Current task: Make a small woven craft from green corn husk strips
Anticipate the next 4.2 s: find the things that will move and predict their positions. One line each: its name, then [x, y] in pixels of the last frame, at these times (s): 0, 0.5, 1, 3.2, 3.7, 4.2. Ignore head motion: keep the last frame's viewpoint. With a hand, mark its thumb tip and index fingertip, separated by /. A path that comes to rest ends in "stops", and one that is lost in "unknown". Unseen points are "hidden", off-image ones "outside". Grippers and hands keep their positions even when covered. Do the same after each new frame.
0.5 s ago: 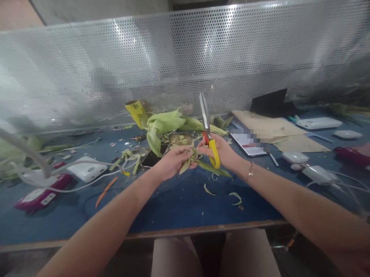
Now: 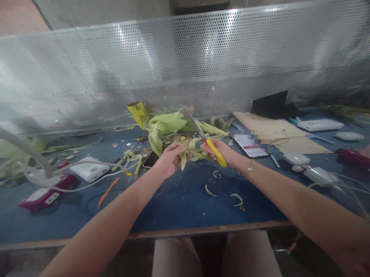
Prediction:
scissors with yellow and red handles: [206, 142] [204, 148] [200, 154] [195, 159] [197, 157] [206, 142]
small bunch of woven husk strips: [190, 153] [176, 149] [174, 149] hidden hidden [176, 145]
left hand: [187, 147]/[184, 148] [175, 138]/[178, 142] [169, 142]/[170, 141] unknown
right hand: [198, 148]/[207, 150] [196, 149]/[200, 156] [195, 160]/[201, 163] [187, 166]/[199, 163] [190, 162]/[199, 164] [200, 146]/[206, 151]

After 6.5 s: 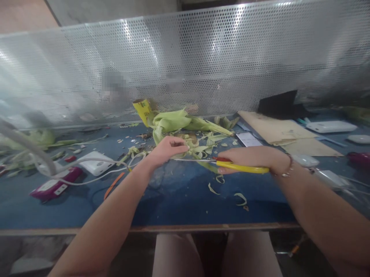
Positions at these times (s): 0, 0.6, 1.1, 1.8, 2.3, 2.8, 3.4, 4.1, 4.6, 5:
scissors with yellow and red handles: [220, 163] [220, 161] [218, 162] [217, 163] [217, 163] [217, 164] [226, 144] [233, 176] stops
small bunch of woven husk strips: [190, 151] [192, 149] [192, 147] [193, 149] [193, 150] [194, 151] [191, 149] [199, 152] [198, 157] [148, 151]
left hand: [189, 150]/[187, 151] [189, 146]/[186, 149] [191, 147]/[188, 150] [192, 149]/[190, 152] [193, 149]/[189, 154] [193, 148]/[189, 153] [190, 141]/[188, 144] [197, 148]/[194, 147] [200, 146]/[195, 147] [156, 140]/[149, 134]
right hand: [216, 174]/[227, 172] [217, 171]/[228, 172] [214, 169]/[226, 172] [213, 172]/[227, 172] [214, 176]/[228, 169] [215, 173]/[228, 169] [222, 152]/[234, 152] [198, 158]/[208, 162] [195, 156]/[199, 158] [205, 149]/[205, 151]

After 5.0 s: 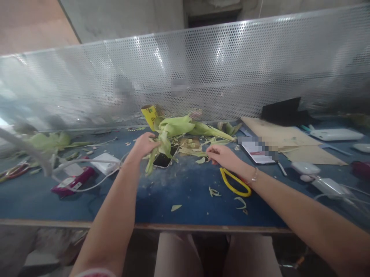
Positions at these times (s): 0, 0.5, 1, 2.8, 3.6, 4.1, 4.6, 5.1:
small bunch of woven husk strips: [154, 154] hidden hidden [139, 158] stops
large leafy green corn husk: [175, 129] [175, 129] [175, 129] [171, 125] [168, 124] [178, 124] [182, 128] [177, 128]
right hand: [207, 154]/[208, 156] [215, 162]/[214, 154] [229, 158]/[224, 147] [171, 139]/[170, 132] [169, 132]/[170, 134] [181, 129]/[183, 129] [251, 140]/[247, 142] [192, 129]/[191, 132]

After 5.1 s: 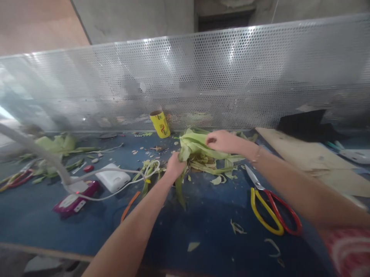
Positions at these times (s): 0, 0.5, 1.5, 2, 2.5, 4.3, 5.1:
large leafy green corn husk: [195, 145] [192, 143] [176, 136] [179, 140] [179, 137] [180, 137] [181, 140]
left hand: [184, 163]/[183, 157] [179, 162]/[180, 158] [172, 140]/[180, 142] unknown
right hand: [210, 144]/[207, 147] [195, 144]/[195, 145] [185, 149]/[179, 148] [183, 153]/[181, 152] [183, 155]/[176, 158] [181, 152]/[177, 153] [187, 151]/[182, 148]

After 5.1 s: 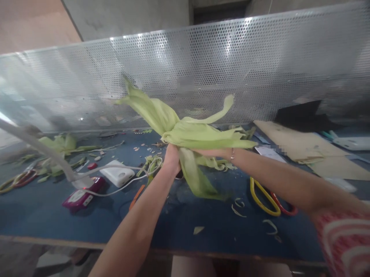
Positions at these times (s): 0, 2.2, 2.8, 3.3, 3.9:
large leafy green corn husk: [182, 134] [185, 131] hidden hidden [198, 129]
single broad corn husk leaf: hidden hidden [261, 180] [241, 164] [232, 175]
left hand: [177, 133]/[184, 132] [180, 136]/[190, 139] unknown
right hand: [189, 144]/[183, 141] [197, 156]/[199, 159] [235, 161]/[236, 170] [244, 137]/[237, 133] [240, 147]/[236, 142]

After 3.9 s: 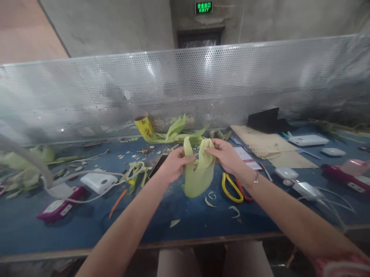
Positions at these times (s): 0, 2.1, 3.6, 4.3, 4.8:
single broad corn husk leaf: [198, 171] [200, 187] [195, 187] stops
left hand: [198, 158]/[195, 152] [199, 167]/[198, 169] [198, 163]/[195, 166] [201, 165]/[197, 166] [194, 161]/[192, 166]
right hand: [204, 147]/[202, 143] [203, 165]/[196, 163] [201, 169]/[202, 173] [200, 167]/[199, 166] [203, 177]/[196, 184]

